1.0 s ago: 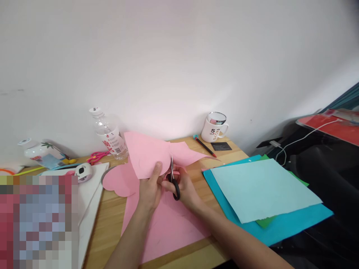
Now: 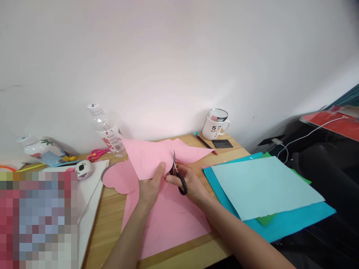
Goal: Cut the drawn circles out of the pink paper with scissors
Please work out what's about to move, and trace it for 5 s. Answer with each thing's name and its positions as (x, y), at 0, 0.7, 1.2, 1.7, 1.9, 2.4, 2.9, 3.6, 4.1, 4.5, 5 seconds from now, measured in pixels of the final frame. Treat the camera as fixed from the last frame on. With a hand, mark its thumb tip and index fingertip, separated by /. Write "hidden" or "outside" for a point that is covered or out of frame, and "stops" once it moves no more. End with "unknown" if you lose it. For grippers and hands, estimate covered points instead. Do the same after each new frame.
pink paper sheet with drawn circles: (159, 155) (159, 154) (159, 153) (159, 152) (159, 152) (159, 151) (159, 152) (165, 153) (166, 154) (166, 153) (171, 155)
right hand: (166, 180)/(170, 174) (168, 179)/(170, 177) (167, 178)/(171, 178) (166, 177)/(170, 179) (166, 177)/(170, 179) (164, 178)/(170, 181) (163, 179)/(171, 182) (162, 184)/(170, 180) (164, 183)/(169, 180) (164, 182)/(168, 181) (163, 182)/(167, 182)

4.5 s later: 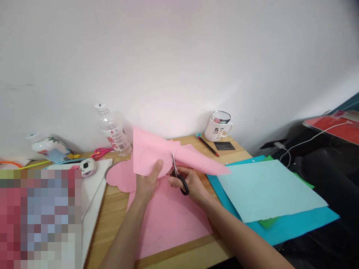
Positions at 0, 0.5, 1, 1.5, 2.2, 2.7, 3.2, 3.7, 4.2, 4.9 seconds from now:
black-handled scissors: (178, 175) (177, 176) (178, 176) (179, 176) (179, 175) (179, 177) (179, 176) (179, 176) (179, 175) (174, 181)
pink paper sheet with drawn circles: (169, 153) (174, 155) (175, 153) (178, 152) (178, 153) (179, 148) (182, 155) (187, 150) (186, 151) (177, 149)
left hand: (161, 161)/(152, 150) (159, 161)/(154, 152) (166, 164)/(160, 157) (167, 164)/(161, 154) (166, 164)/(160, 154) (166, 164)/(161, 156) (168, 165)/(163, 157) (167, 166)/(162, 156) (167, 166)/(162, 157) (158, 168)/(154, 165)
right hand: (167, 182)/(171, 180) (166, 181)/(170, 182) (167, 182)/(172, 179) (168, 183)/(174, 179) (168, 182)/(172, 180) (166, 182)/(175, 179) (168, 182)/(176, 179) (165, 181)/(175, 180) (166, 181)/(175, 180) (160, 192)/(171, 186)

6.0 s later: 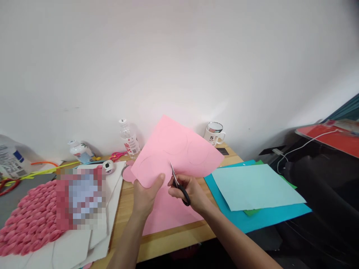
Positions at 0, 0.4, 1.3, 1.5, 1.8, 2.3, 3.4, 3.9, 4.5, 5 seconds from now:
black-handled scissors: (178, 186) (175, 179) (179, 172) (179, 171) (180, 171) (180, 170) stops
pink paper sheet with drawn circles: (174, 152) (176, 147) (179, 143) (179, 143) (179, 143) (179, 141) (179, 142) (181, 144) (183, 146) (184, 145)
left hand: (162, 173)/(158, 167) (161, 165)/(161, 168) (168, 162)/(166, 166) (168, 162)/(166, 167) (167, 162)/(165, 167) (168, 161)/(166, 167) (168, 163)/(166, 169) (170, 160)/(170, 168) stops
right hand: (167, 194)/(171, 189) (163, 184)/(169, 182) (168, 177)/(175, 174) (168, 176)/(175, 174) stops

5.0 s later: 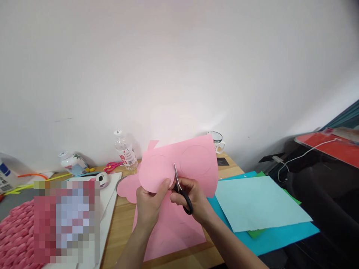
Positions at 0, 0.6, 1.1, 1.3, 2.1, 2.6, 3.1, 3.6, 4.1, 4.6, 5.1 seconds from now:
pink paper sheet with drawn circles: (183, 162) (188, 170) (189, 169) (189, 168) (192, 170) (192, 169) (192, 169) (192, 171) (197, 179) (198, 180) (201, 183)
left hand: (168, 180)/(167, 187) (168, 179)/(166, 181) (168, 179)/(166, 178) (168, 178)/(165, 176) (171, 179)/(167, 177) (170, 178)/(167, 179) (170, 178)/(167, 183) (171, 177)/(169, 180) (170, 180)/(167, 176) stops

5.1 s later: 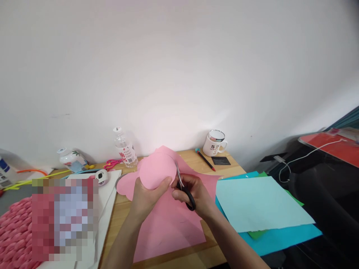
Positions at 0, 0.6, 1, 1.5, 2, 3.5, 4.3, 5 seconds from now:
pink paper sheet with drawn circles: (202, 182) (202, 182) (205, 185) (207, 185) (208, 186) (207, 180) (202, 174) (206, 181)
left hand: (169, 177)/(166, 175) (167, 174)/(163, 179) (172, 177)/(165, 177) (170, 176)/(167, 183) (169, 176)/(165, 186) (173, 177)/(170, 174) (168, 175)/(165, 179) (171, 175)/(168, 175)
right hand: (171, 197)/(175, 191) (169, 195)/(177, 197) (171, 195)/(179, 191) (172, 199)/(179, 191) (173, 196)/(177, 193) (174, 195)/(182, 193) (173, 195)/(180, 196) (170, 200)/(178, 192)

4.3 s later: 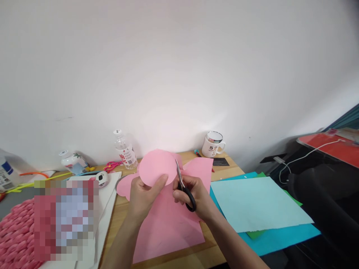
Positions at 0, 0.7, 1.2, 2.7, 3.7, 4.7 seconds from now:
pink paper sheet with drawn circles: (199, 174) (202, 181) (200, 181) (198, 181) stops

